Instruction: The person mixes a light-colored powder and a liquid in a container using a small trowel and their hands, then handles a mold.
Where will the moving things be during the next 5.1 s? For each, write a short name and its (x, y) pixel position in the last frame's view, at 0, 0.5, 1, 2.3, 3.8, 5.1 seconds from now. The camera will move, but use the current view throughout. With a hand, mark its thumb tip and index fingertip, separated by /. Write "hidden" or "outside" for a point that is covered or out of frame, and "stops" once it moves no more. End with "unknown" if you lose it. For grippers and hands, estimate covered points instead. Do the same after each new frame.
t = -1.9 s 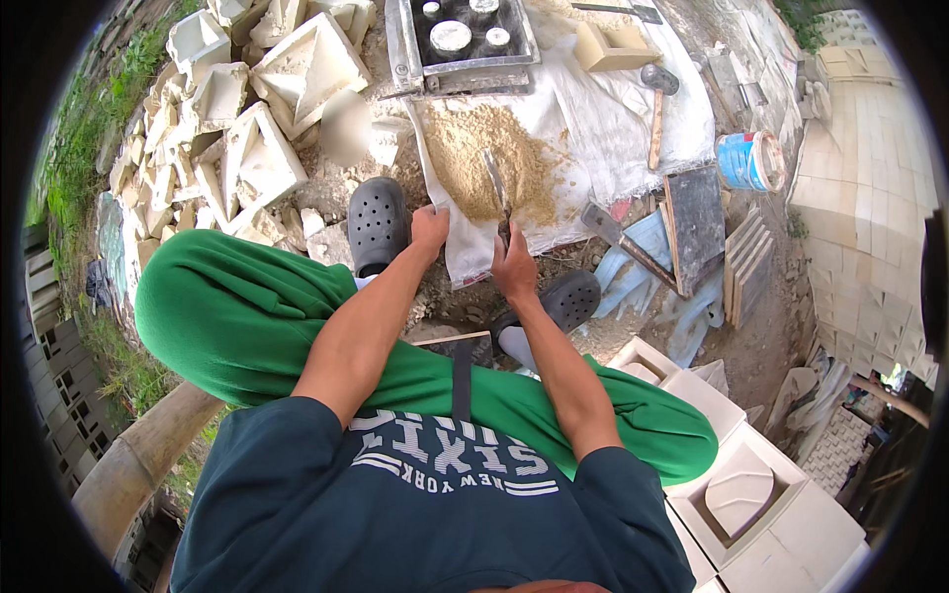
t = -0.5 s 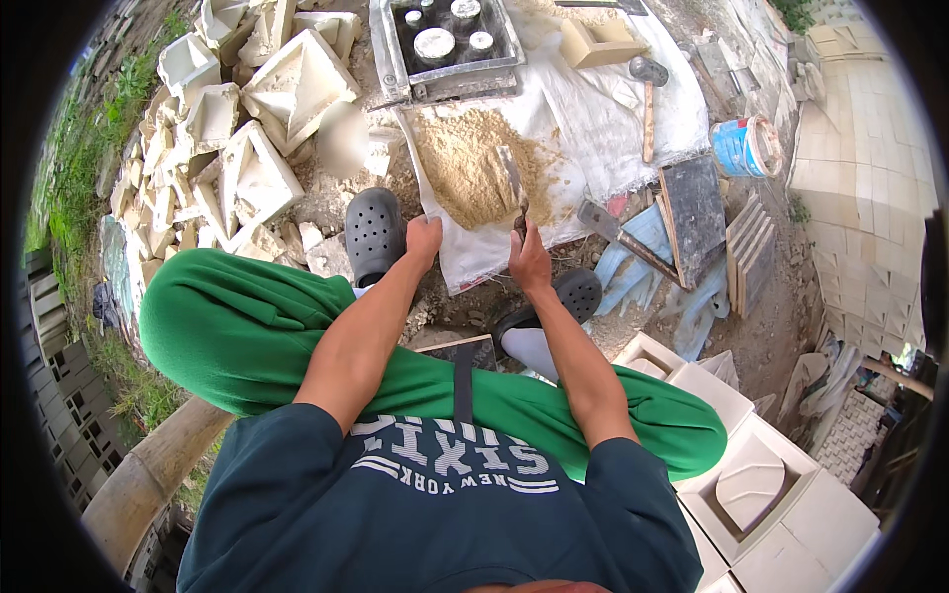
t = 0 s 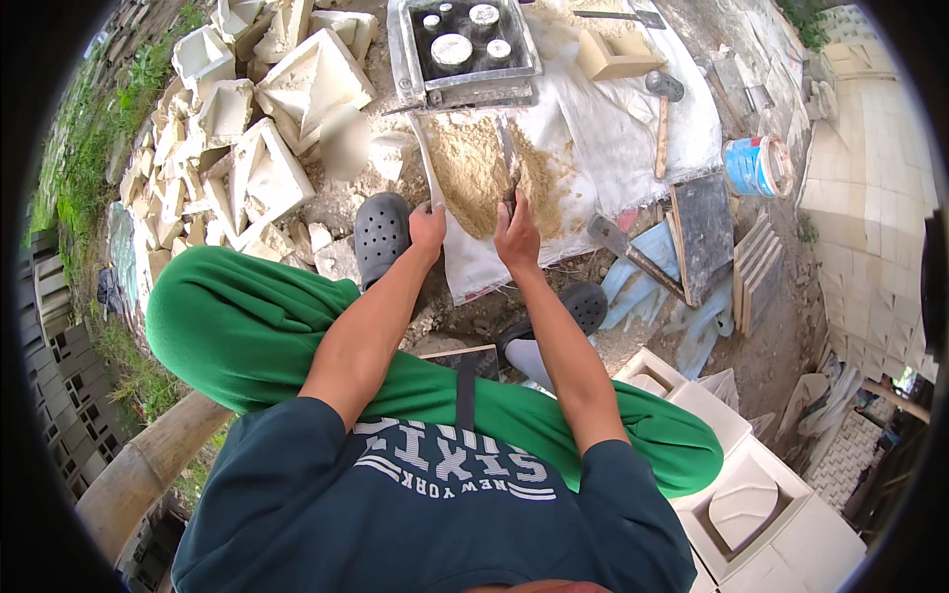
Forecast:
small metal trowel: (507, 163) (553, 144) (524, 166) (470, 181) (462, 207) (546, 194)
left hand: (441, 206)/(439, 205) (444, 193)/(438, 192) (440, 195)/(431, 188) (440, 187)/(437, 181) (435, 195)/(443, 199) (442, 209)/(446, 217)
right hand: (503, 207)/(519, 190) (567, 178)/(576, 168) (555, 182)/(560, 169) (489, 213)/(501, 208) (474, 237)/(488, 231) (542, 221)/(544, 228)

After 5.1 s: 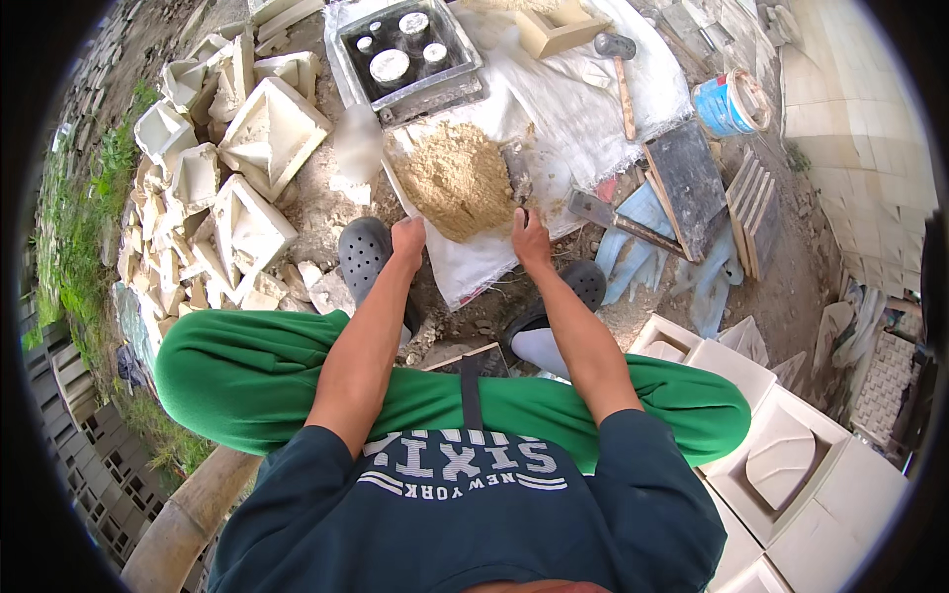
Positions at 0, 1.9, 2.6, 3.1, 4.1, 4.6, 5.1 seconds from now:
small metal trowel: (519, 181) (485, 193) (476, 209) (545, 222) (479, 255) (490, 194) (467, 205)
left hand: (420, 219)/(427, 226) (423, 217)/(431, 225) (433, 224)/(435, 227) (437, 240)/(435, 241) (442, 250)/(441, 247) (445, 242)/(441, 240) (436, 234)/(434, 236)
right hand: (521, 209)/(526, 214) (501, 225)/(512, 219) (492, 243)/(504, 240) (569, 234)/(569, 234) (485, 250)/(484, 268) (493, 229)/(500, 229) (481, 237)/(494, 228)

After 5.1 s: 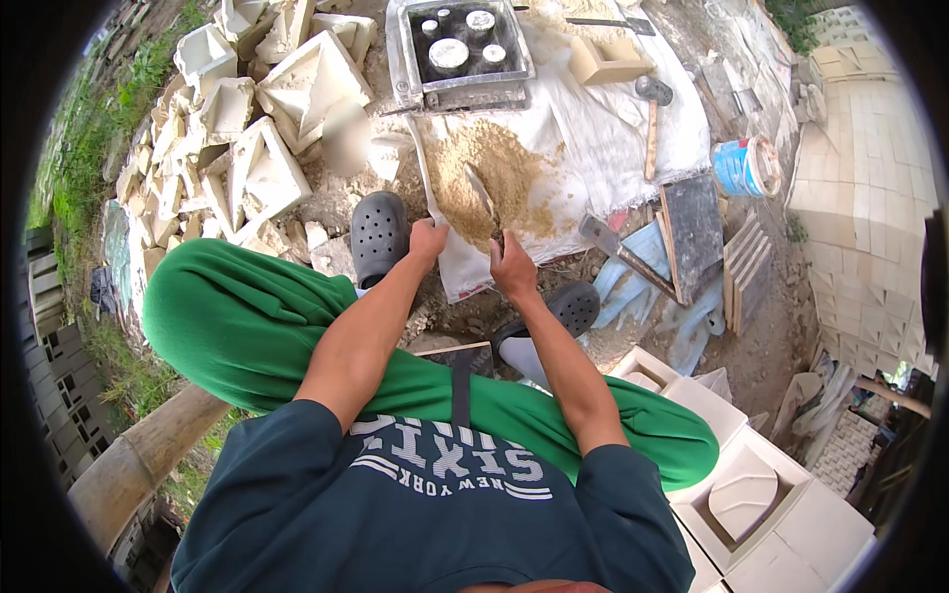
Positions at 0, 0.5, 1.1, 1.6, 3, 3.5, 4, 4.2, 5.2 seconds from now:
small metal trowel: (485, 205) (478, 196) (540, 147) (493, 158) (484, 189) (467, 196) (497, 173) (462, 193) (476, 236)
left hand: (446, 227)/(443, 229) (435, 211)/(435, 206) (435, 196)/(432, 201) (432, 196)/(433, 204) (434, 197)/(442, 196) (432, 197)/(437, 194) (443, 189)/(442, 186) (436, 197)/(437, 191) (450, 229)/(451, 233)
right hand: (492, 238)/(504, 233) (489, 234)/(500, 224) (554, 175)/(560, 171) (520, 173)/(530, 170) (487, 228)/(494, 226) (471, 234)/(484, 228) (496, 210)/(505, 208) (467, 223)/(479, 219) (477, 261)/(490, 255)

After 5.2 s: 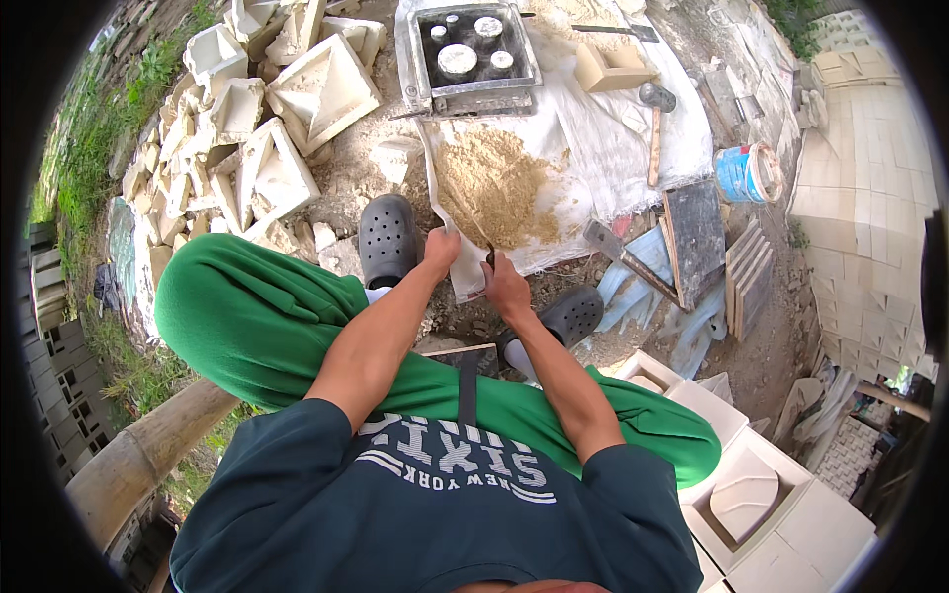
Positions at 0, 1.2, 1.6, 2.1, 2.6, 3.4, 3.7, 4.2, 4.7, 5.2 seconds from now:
small metal trowel: (482, 240) (531, 195) (559, 192) (543, 203) (557, 187) (549, 152) (539, 183) (519, 174) (508, 151) (504, 137)
left hand: (456, 232)/(457, 237) (448, 221)/(445, 229) stops
right hand: (483, 265)/(495, 259) (532, 225)/(538, 222) (559, 223)/(572, 221) (541, 241)/(557, 228) (552, 216)/(567, 209) (558, 184)/(570, 183) (557, 210)/(569, 208) (534, 209)/(545, 203) (530, 178)/(541, 170) (525, 168)/(537, 165)

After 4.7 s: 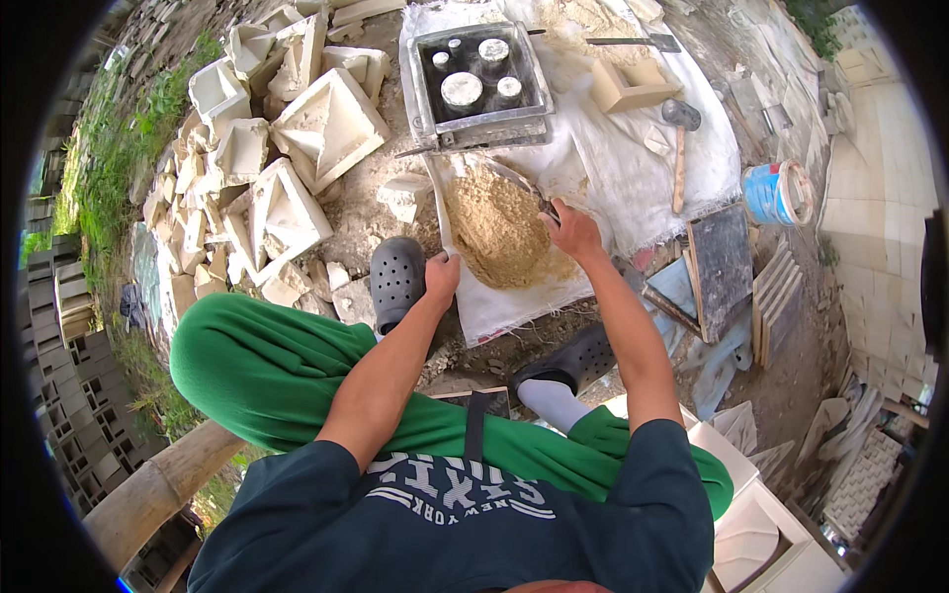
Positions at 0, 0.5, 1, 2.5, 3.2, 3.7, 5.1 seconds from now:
small metal trowel: (522, 184) (517, 169) (518, 204) (493, 259) (538, 228) (545, 203) (509, 229)
left hand: (457, 255)/(459, 260) (457, 256)/(460, 260) (457, 256)/(459, 260) (455, 258)/(457, 261) (461, 261)/(458, 264) (466, 277)/(463, 278) (473, 287)/(467, 293)
right hand: (545, 212)/(558, 202) (540, 203)/(554, 197) (537, 237)/(550, 221) (506, 299)/(518, 289) (542, 266)/(558, 262) (540, 244)/(553, 246) (516, 267)/(531, 264)

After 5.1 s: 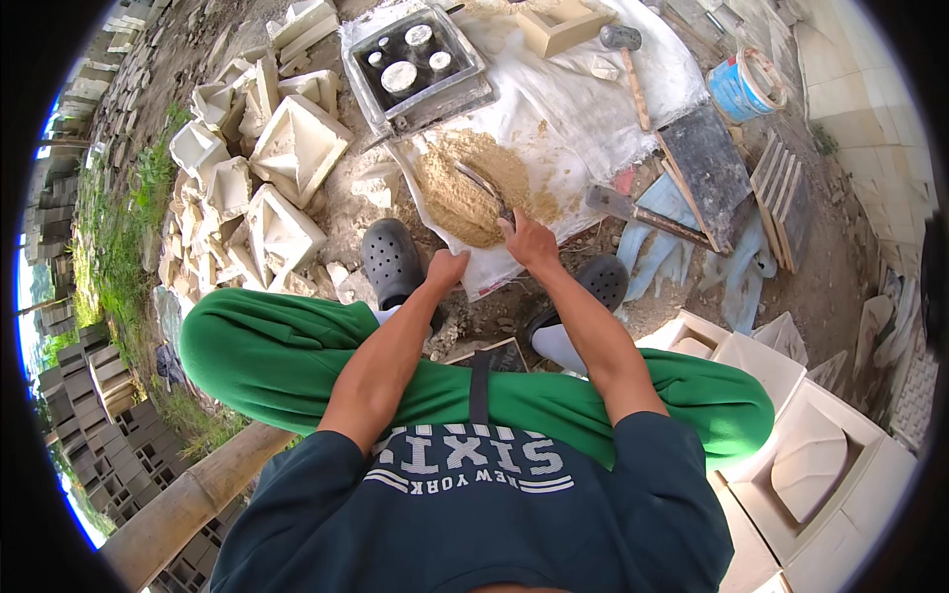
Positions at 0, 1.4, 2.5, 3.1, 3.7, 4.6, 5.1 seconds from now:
small metal trowel: (486, 190) (472, 187) (691, 252) (656, 316) hidden hidden hidden
square metal mold with round pegs: (414, 62) (414, 62) (414, 62) (414, 62) (414, 66) (423, 77) (429, 82)
left hand: (468, 254)/(466, 263) (455, 244)/(450, 248) (445, 236)/(432, 235) (444, 216)/(420, 209) (390, 106)/(366, 113) (377, 90)/(372, 110) (387, 96)/(378, 118)
right hand: (501, 223)/(518, 218) (485, 215)/(503, 206) (685, 277)/(697, 283) (667, 296)/(665, 312) (565, 139)/(577, 155) (475, 69)/(495, 67) (479, 75)/(498, 81)

